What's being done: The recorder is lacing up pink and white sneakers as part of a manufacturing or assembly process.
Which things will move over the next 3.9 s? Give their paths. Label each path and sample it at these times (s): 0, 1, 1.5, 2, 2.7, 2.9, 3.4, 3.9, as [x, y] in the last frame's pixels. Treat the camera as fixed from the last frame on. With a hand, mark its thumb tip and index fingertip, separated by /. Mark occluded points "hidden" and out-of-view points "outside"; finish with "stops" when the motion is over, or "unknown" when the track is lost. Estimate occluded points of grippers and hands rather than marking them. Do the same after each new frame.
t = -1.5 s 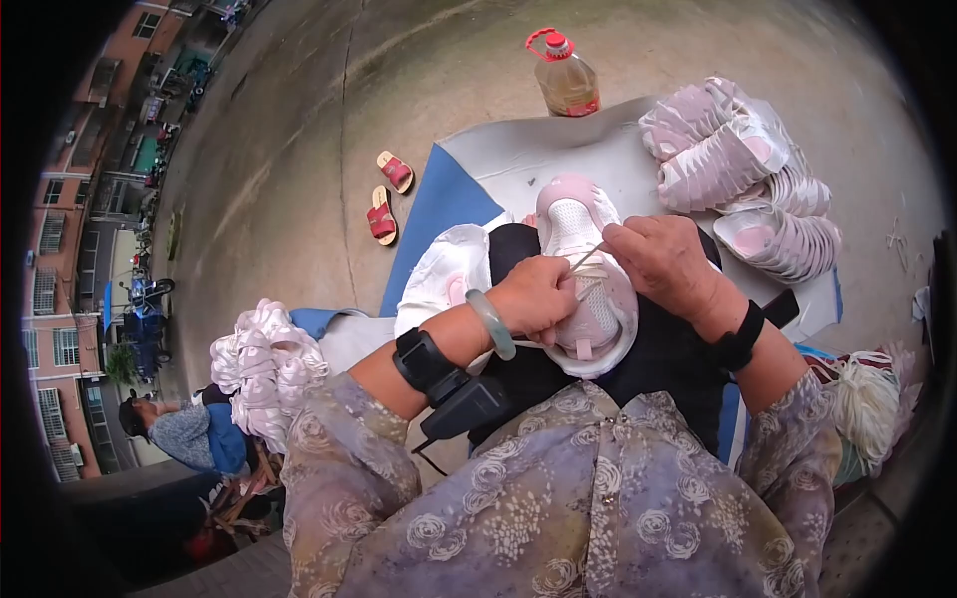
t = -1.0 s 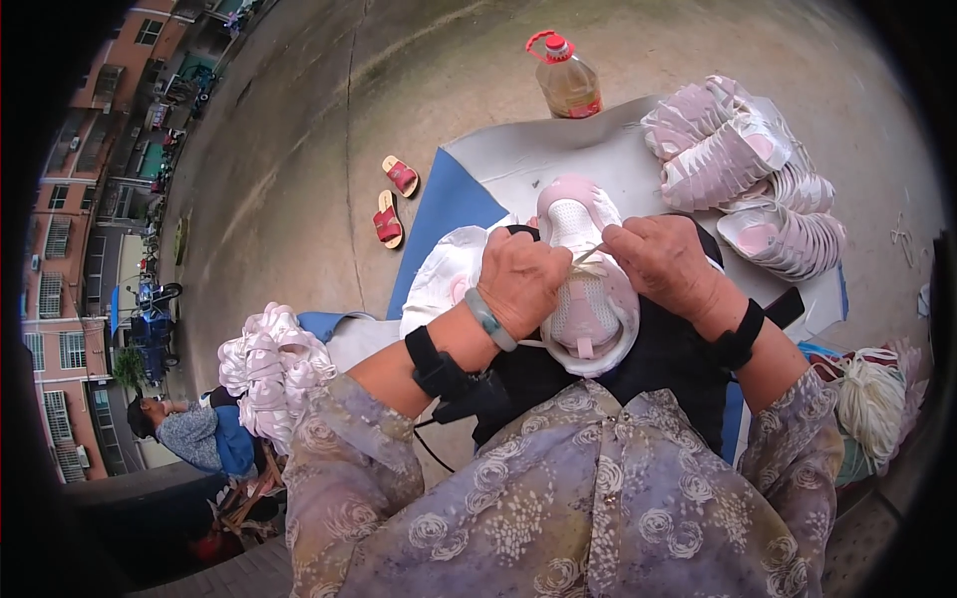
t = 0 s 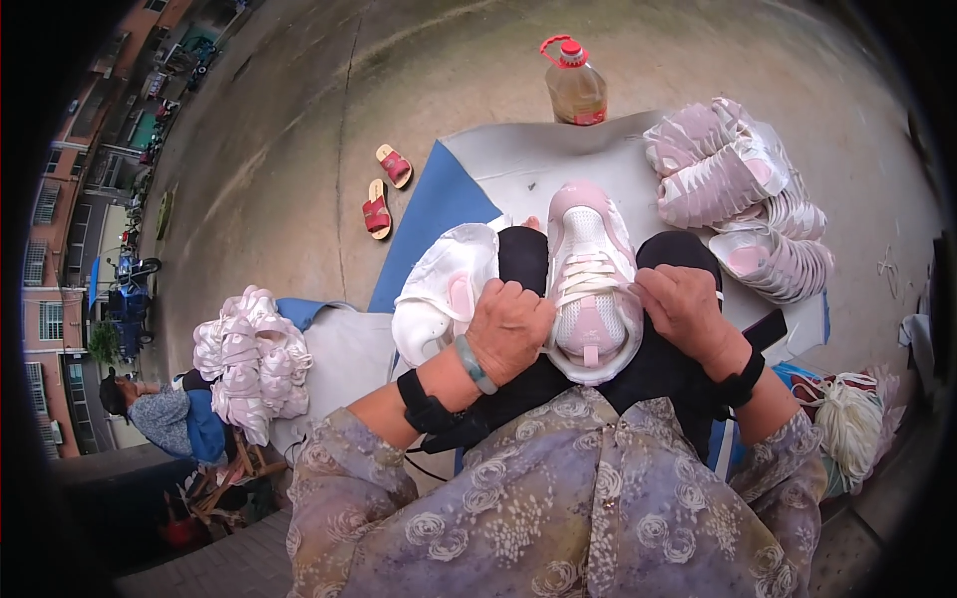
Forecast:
pink and white sneaker upper: [592, 283] [597, 288] [602, 289] [600, 290] [616, 250] [616, 272] [604, 287] [591, 287]
white shoelace: [591, 281] [596, 283] [603, 285] [601, 288] [601, 272] [615, 276] [606, 285] [592, 278]
left hand: [538, 320]/[538, 320] [548, 203]/[554, 190] [381, 289]/[386, 271] [323, 319]/[322, 317] [654, 309]/[674, 292] [642, 321]/[644, 345] [511, 262]/[517, 269] [550, 296]/[544, 295]
right hand: [643, 293]/[646, 289] [700, 351]/[696, 339] [808, 348]/[810, 354] [851, 310]/[855, 315] [653, 336]/[662, 318] [629, 341]/[646, 318] [647, 332]/[650, 312] [620, 316]/[619, 301]

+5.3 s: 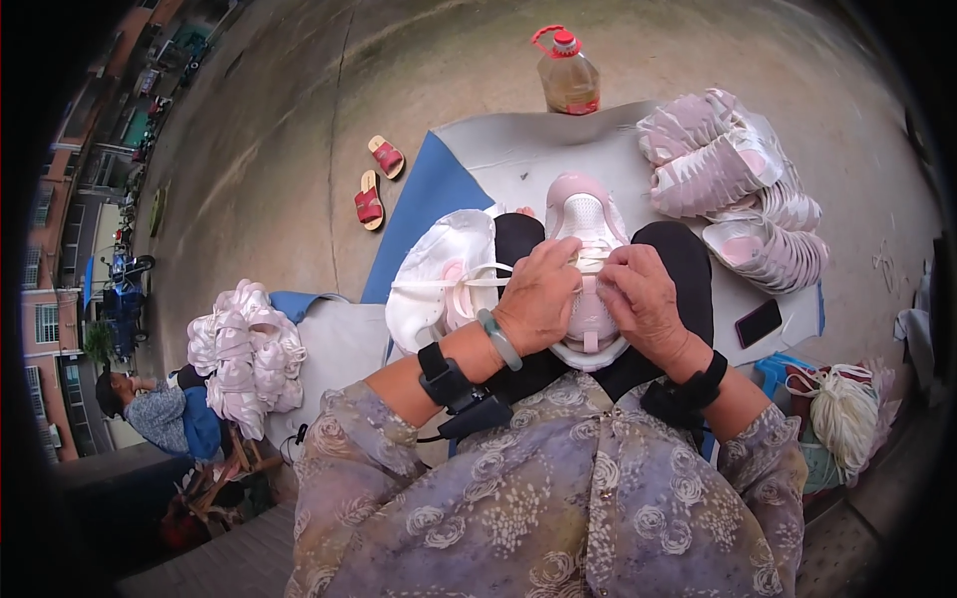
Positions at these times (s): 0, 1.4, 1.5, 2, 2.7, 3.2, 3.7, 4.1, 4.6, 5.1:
left hand: [571, 295]/[573, 285] [553, 279]/[554, 262] [556, 263]/[555, 248] [569, 288]/[578, 272] [573, 285]/[580, 271] [571, 288]/[559, 283] [570, 279]/[561, 251] [553, 269]/[562, 237] [550, 256]/[556, 237] [576, 280]/[577, 273]
right hand: [609, 292]/[608, 280] [625, 288]/[630, 273] [630, 289]/[634, 275] [772, 324]/[773, 315] [756, 308]/[755, 313] [762, 299]/[765, 315] [747, 335]/[755, 343] [596, 259]/[593, 246] [869, 113]/[826, 62] unknown

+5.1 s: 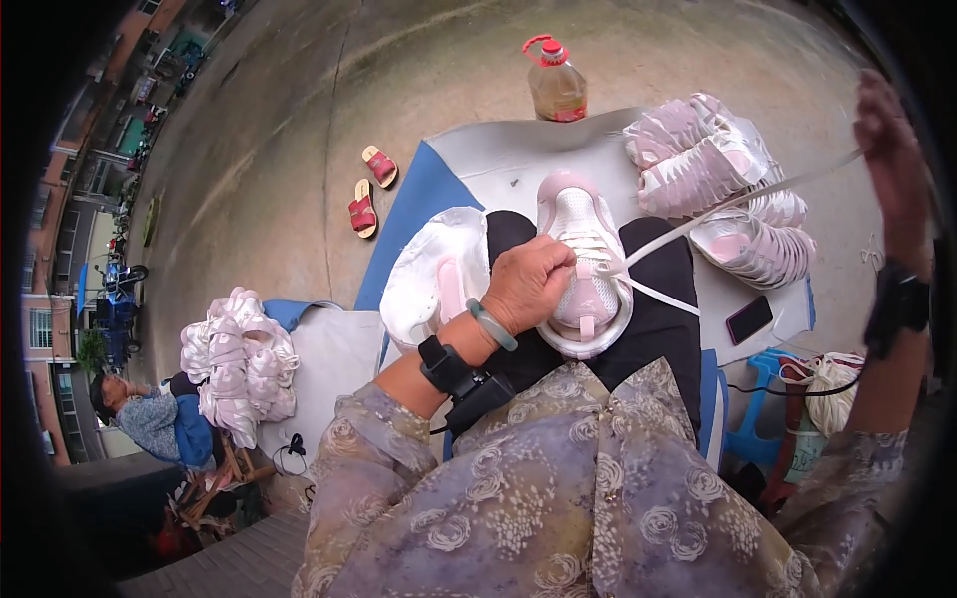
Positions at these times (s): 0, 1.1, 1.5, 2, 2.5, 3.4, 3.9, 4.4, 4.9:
left hand: [561, 271]/[561, 265] [554, 294]/[562, 282] [556, 288]/[562, 276] [562, 283]/[562, 268] [507, 272]/[505, 261] [502, 291]/[504, 285] [470, 286]/[475, 277] [446, 290]/[450, 281] [420, 293]/[425, 286]

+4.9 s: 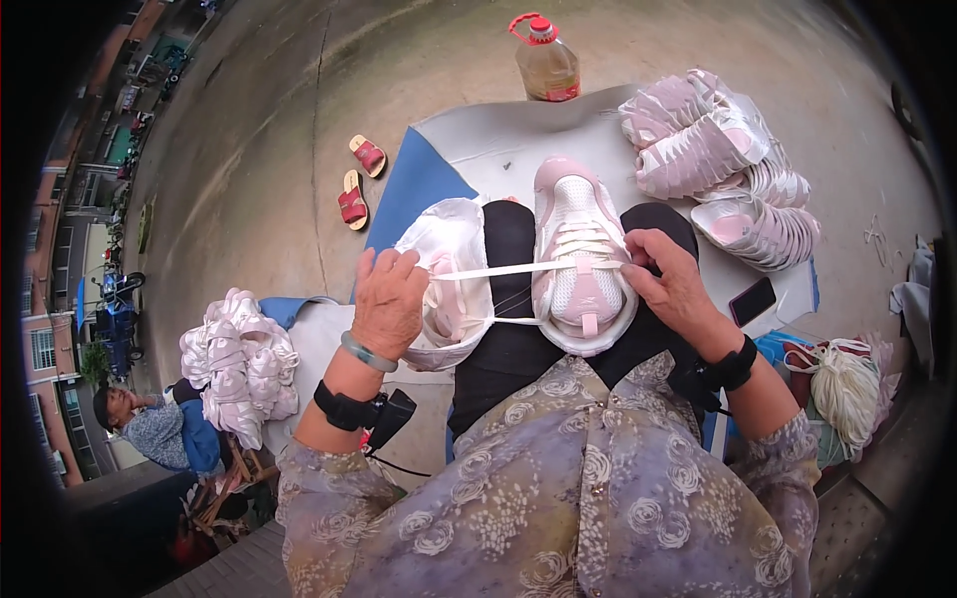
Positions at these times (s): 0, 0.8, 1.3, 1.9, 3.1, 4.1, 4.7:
left hand: [416, 289]/[421, 281] [533, 285]/[535, 274] [544, 278]/[546, 271] [563, 256]/[548, 254] [556, 286]/[551, 268] [490, 260]/[499, 252] [448, 253]/[456, 247]
right hand: [629, 272]/[630, 242] [612, 256]/[611, 255] [619, 264]/[614, 254] [609, 250]/[612, 242] [625, 223]/[624, 224] [621, 254]/[639, 264] [602, 253]/[614, 256]

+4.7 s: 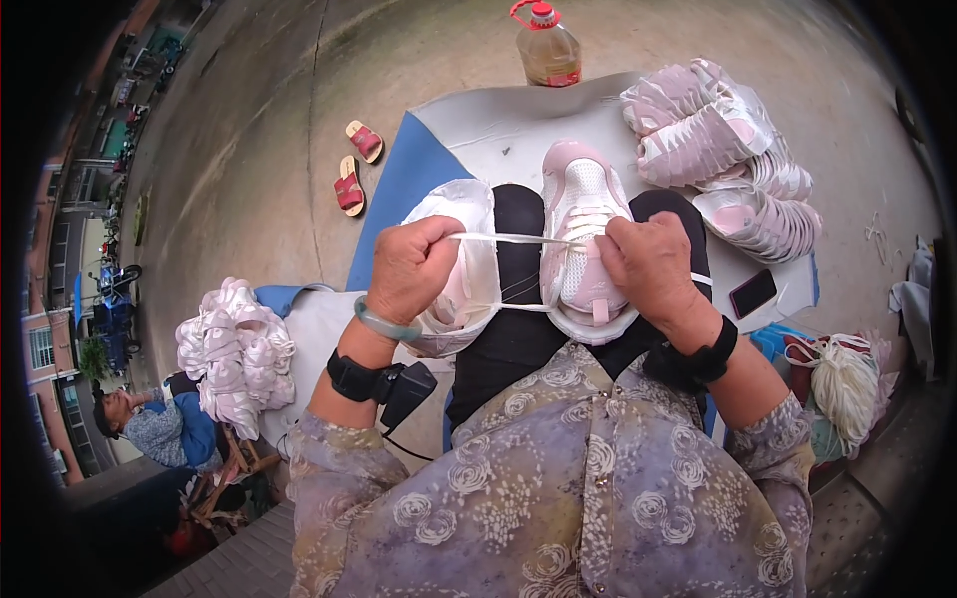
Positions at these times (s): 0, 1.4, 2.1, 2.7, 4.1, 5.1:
left hand: [450, 237]/[458, 231] [350, 286]/[350, 282] [298, 305]/[296, 305] [422, 340]/[423, 357] [542, 252]/[545, 254] [553, 247]/[540, 243]
right hand: [607, 239]/[620, 243] [670, 259]/[682, 250] [823, 229]/[820, 213] [725, 307]/[722, 326] [640, 240]/[641, 249] [625, 274]/[645, 249]

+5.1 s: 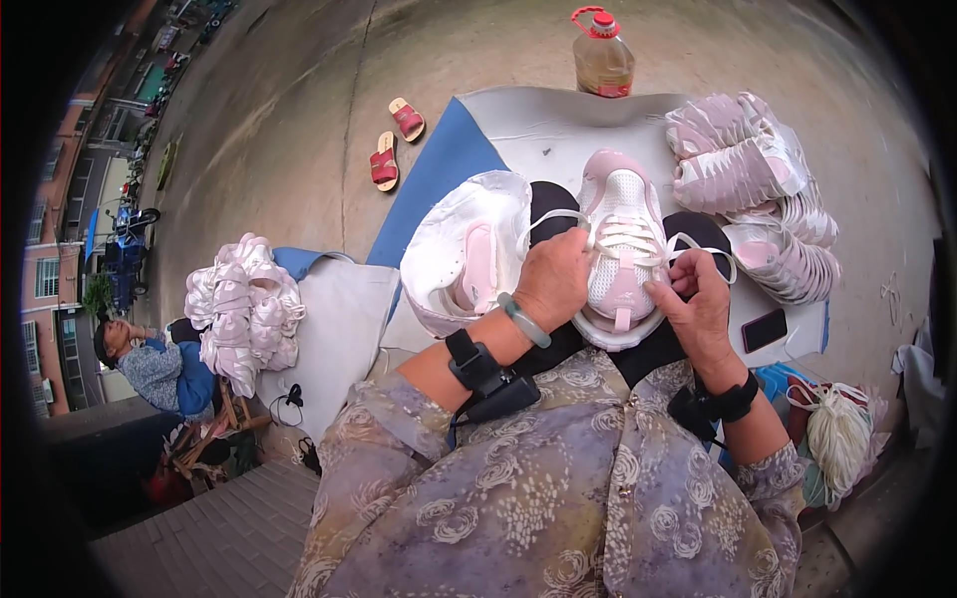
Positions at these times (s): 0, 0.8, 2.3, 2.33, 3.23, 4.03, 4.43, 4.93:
white shoelace: [624, 242] [616, 229] [626, 246] [625, 246] [661, 240] [661, 243] [627, 259] [624, 256]
left hand: [587, 251]/[575, 246] [586, 270]/[582, 267] [598, 228]/[596, 250] [595, 222]/[595, 246] [635, 279]/[636, 272] [635, 273]/[632, 261] [504, 291]/[503, 283] [478, 279]/[483, 252]
right hand: [652, 288]/[674, 268] [602, 274]/[604, 271] [683, 313]/[687, 301] [688, 314]/[691, 305] [645, 296]/[662, 257] [648, 300]/[660, 265] [656, 310]/[671, 280] [662, 279]/[670, 274]

